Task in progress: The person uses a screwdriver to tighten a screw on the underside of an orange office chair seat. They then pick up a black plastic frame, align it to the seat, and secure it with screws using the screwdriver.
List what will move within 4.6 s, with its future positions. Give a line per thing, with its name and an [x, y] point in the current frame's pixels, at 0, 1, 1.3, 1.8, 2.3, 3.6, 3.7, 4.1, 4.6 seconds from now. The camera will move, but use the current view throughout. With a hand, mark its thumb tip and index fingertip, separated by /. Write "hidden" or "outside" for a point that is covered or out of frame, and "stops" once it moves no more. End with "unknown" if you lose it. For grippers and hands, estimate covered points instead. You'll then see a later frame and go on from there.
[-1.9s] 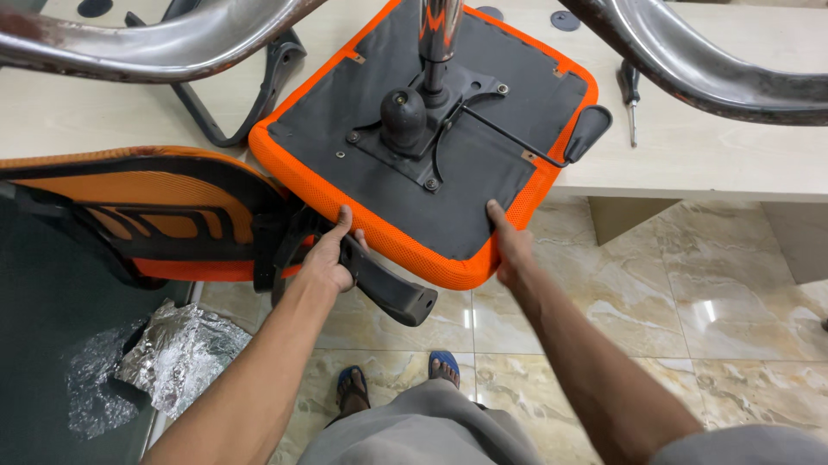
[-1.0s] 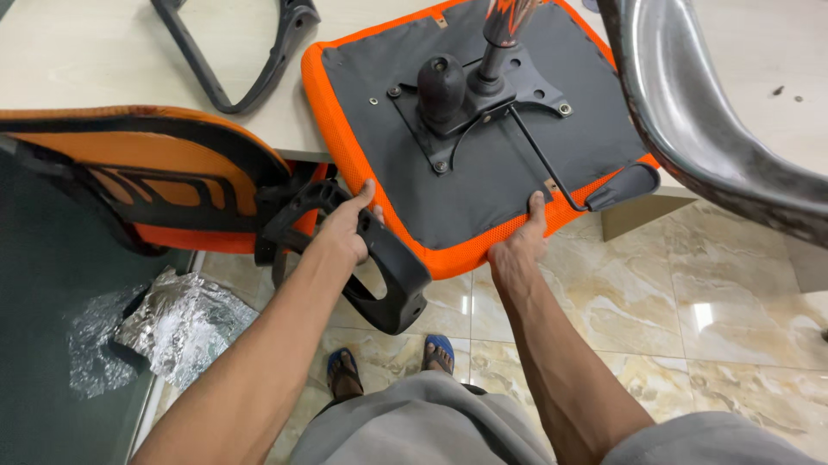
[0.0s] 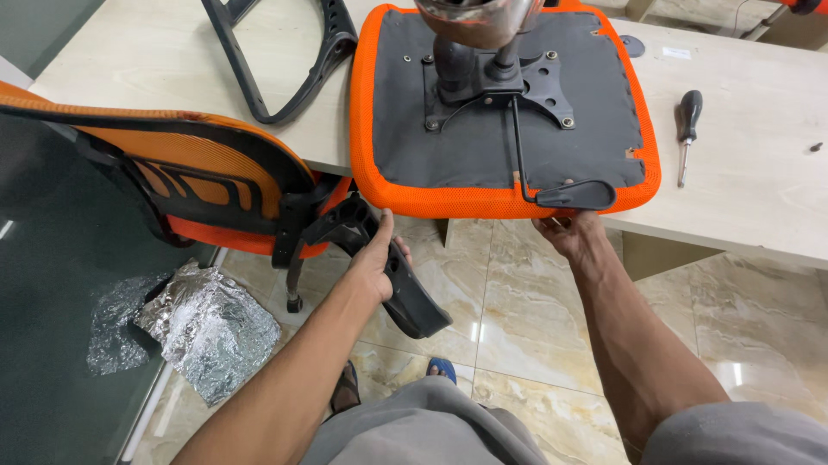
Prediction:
orange office chair seat with metal base: [502, 110] [462, 110] stops
black plastic armrest frame: [378, 269] [485, 269] [494, 252] [516, 248] [518, 239] [512, 206] stops
left hand: [386, 211]/[393, 237] [508, 228]/[519, 252] [528, 215]/[543, 235] [537, 222]/[545, 224] [473, 240]/[440, 189] [469, 229]/[448, 171] [459, 230]/[449, 176] [455, 223]/[451, 184] [448, 221]/[446, 182]
right hand: [569, 182]/[557, 194] [566, 259]/[563, 281] [611, 210]/[609, 238] [619, 197]/[621, 212] [625, 187]/[618, 205] [608, 186]/[621, 173] [615, 184]/[627, 170] [616, 184]/[627, 172] [611, 188]/[636, 184]

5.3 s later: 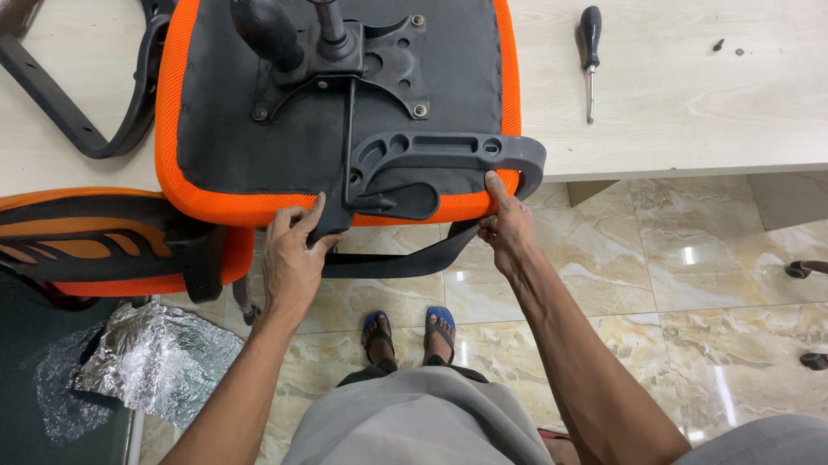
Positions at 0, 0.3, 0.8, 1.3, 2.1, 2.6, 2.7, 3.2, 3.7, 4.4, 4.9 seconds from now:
orange office chair seat with metal base: [340, 85] [338, 99] [341, 105] [335, 103] [332, 103] [332, 103] [332, 102] [337, 104] [335, 108] stops
black plastic armrest frame: [414, 204] [404, 215] [401, 213] stops
left hand: [341, 242]/[326, 199] [317, 249]/[306, 203] [319, 253]/[306, 208] [319, 252]/[305, 205] [328, 249]/[305, 199] [324, 249]/[305, 197] [325, 248]/[306, 196] [328, 248]/[311, 197] [329, 252]/[306, 198] [245, 187]/[234, 226] [251, 190]/[264, 212]
right hand: [491, 174]/[481, 197] [476, 206]/[467, 230] [501, 202]/[523, 173] [503, 198]/[516, 171] [491, 198]/[515, 167] [491, 197]/[511, 170] [492, 197]/[512, 169] [494, 197]/[513, 171] [484, 205]/[530, 209] [480, 197]/[522, 192] [480, 201]/[511, 194]

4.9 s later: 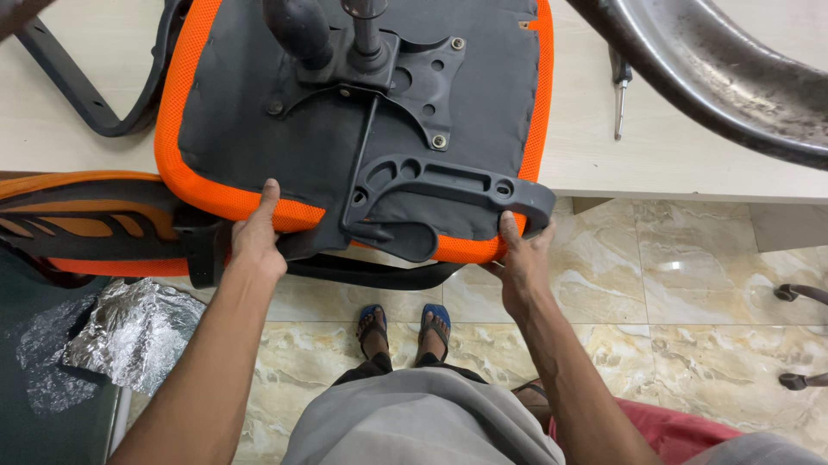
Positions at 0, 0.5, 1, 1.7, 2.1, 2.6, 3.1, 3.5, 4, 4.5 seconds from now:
orange office chair seat with metal base: [360, 106] [352, 110] [358, 110] [358, 110] [358, 110] [358, 110] [358, 110] [358, 110] [358, 110] [400, 114]
black plastic armrest frame: [418, 220] [413, 223] [416, 224] [418, 223] [420, 222] [420, 221] [417, 223] [416, 222] [416, 222] [444, 227]
left hand: [271, 181]/[280, 202] [374, 267]/[307, 207] [357, 261]/[334, 203] [360, 259]/[336, 203] [358, 261]/[338, 201] [358, 261]/[337, 201] [361, 262]/[340, 202] [361, 261]/[339, 201] [363, 260]/[338, 199] [436, 245]/[413, 182]
right hand: [506, 214]/[535, 208] [507, 207]/[546, 185] [509, 206]/[537, 191] [514, 204]/[543, 187] [514, 204]/[558, 182] [525, 207]/[556, 180] [527, 208]/[537, 188] [527, 211]/[539, 188] [530, 209]/[546, 185] [729, 149]/[822, 67]

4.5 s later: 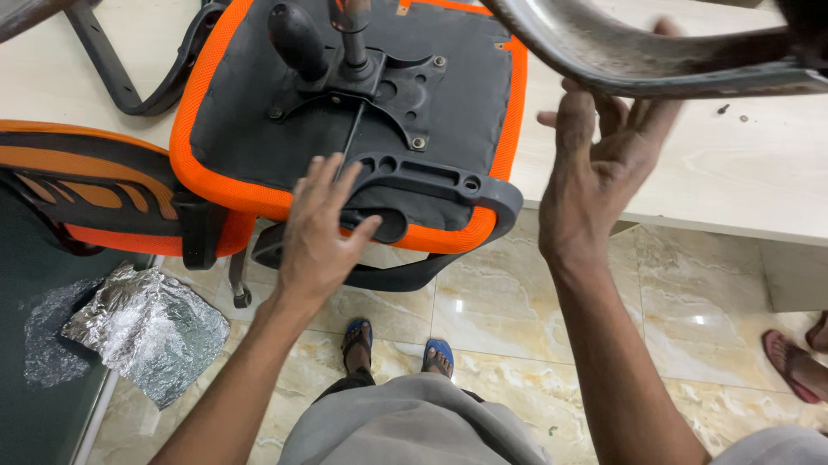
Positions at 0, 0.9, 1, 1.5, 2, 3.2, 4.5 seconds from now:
orange office chair seat with metal base: [354, 114] [358, 103] [357, 105] [386, 105] [404, 120] stops
black plastic armrest frame: [395, 220] [401, 210] [401, 210] [402, 218] [416, 222] stops
small black screw: [722, 110] [722, 110] [722, 110] [722, 110] [722, 110] hidden [688, 122]
small metal washer: [743, 119] [743, 119] [743, 119] [743, 119] [743, 119] hidden [577, 169]
left hand: [378, 229]/[356, 168] [493, 212]/[466, 158] [489, 210]/[462, 157] [485, 213]/[452, 161] [584, 190]/[578, 170] [628, 176]/[613, 170] [633, 154]/[626, 154]
right hand: [560, 111]/[653, 56] outside outside outside [691, 131]/[684, 127] [722, 108]/[728, 83] [697, 124]/[689, 124]

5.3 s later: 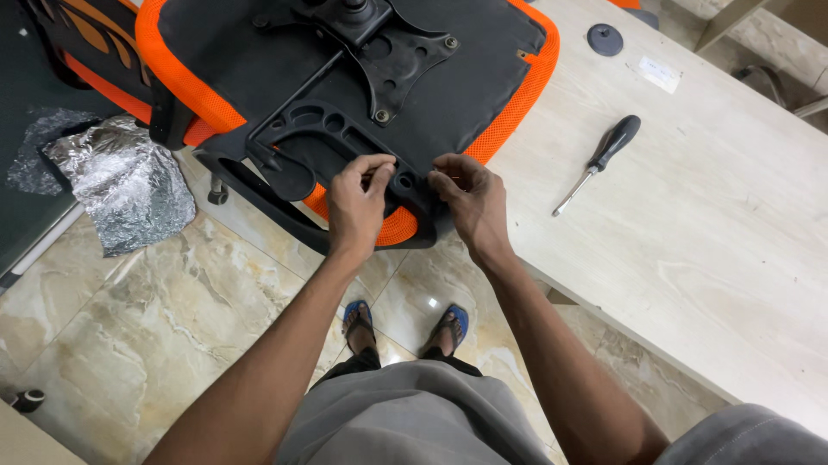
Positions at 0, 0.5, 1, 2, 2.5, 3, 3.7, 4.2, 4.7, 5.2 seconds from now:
black-handled screwdriver: [596, 164] [596, 164] [596, 164] [596, 164] [596, 164] [568, 154] [536, 158] stops
small black screw: [432, 174] [436, 167] [434, 166] [408, 170] [371, 155] [368, 151] [353, 138] [377, 148] [367, 144] [364, 144]
small metal washer: [392, 163] [404, 179] hidden hidden hidden hidden hidden hidden hidden hidden
left hand: [390, 166]/[391, 161] [404, 177]/[396, 170] [402, 185]/[399, 172] [406, 188]/[402, 172] [373, 165]/[370, 162] [369, 156]/[366, 157] [347, 145]/[360, 148] [370, 155]/[385, 158] [361, 151]/[376, 150] [358, 151]/[372, 153]
right hand: [431, 172]/[433, 163] [438, 167]/[441, 160] [433, 166]/[436, 158] [413, 170]/[416, 161] [485, 164]/[485, 153] [551, 174]/[567, 170] [405, 217]/[431, 180] [403, 214]/[419, 175] [400, 213]/[419, 173] [395, 185]/[398, 161]

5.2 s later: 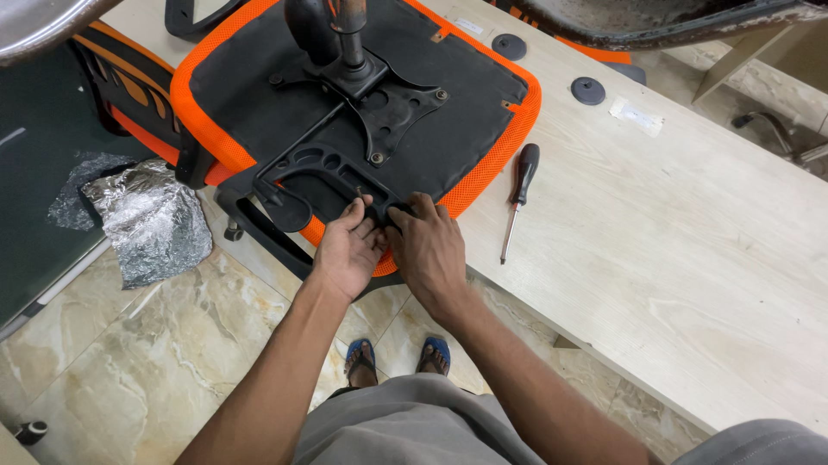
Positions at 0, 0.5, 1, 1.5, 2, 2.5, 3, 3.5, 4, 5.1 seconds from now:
black-handled screwdriver: [520, 201] [520, 201] [517, 202] [513, 161] [454, 162] [436, 159] [453, 159] [496, 155] [551, 186] [568, 203]
small black screw: [361, 192] [359, 198] [358, 198] [353, 202] [357, 202] [358, 201] [359, 202] [360, 204] [384, 190] [410, 197]
left hand: [357, 198]/[369, 200] [356, 204]/[369, 206] [355, 204]/[365, 206] [349, 209]/[361, 210] [353, 207]/[366, 209] [356, 208]/[368, 209] [356, 210]/[368, 210] [354, 210]/[368, 212] [379, 197]/[390, 201] [406, 208]/[421, 217]
right hand: [389, 229]/[392, 207] [398, 208]/[407, 208] [496, 211]/[520, 201] [488, 194]/[486, 196] [413, 191]/[414, 192] [398, 190]/[412, 195] [413, 181]/[422, 188] [455, 179]/[459, 181] [511, 195]/[515, 197] [545, 228]/[571, 220]

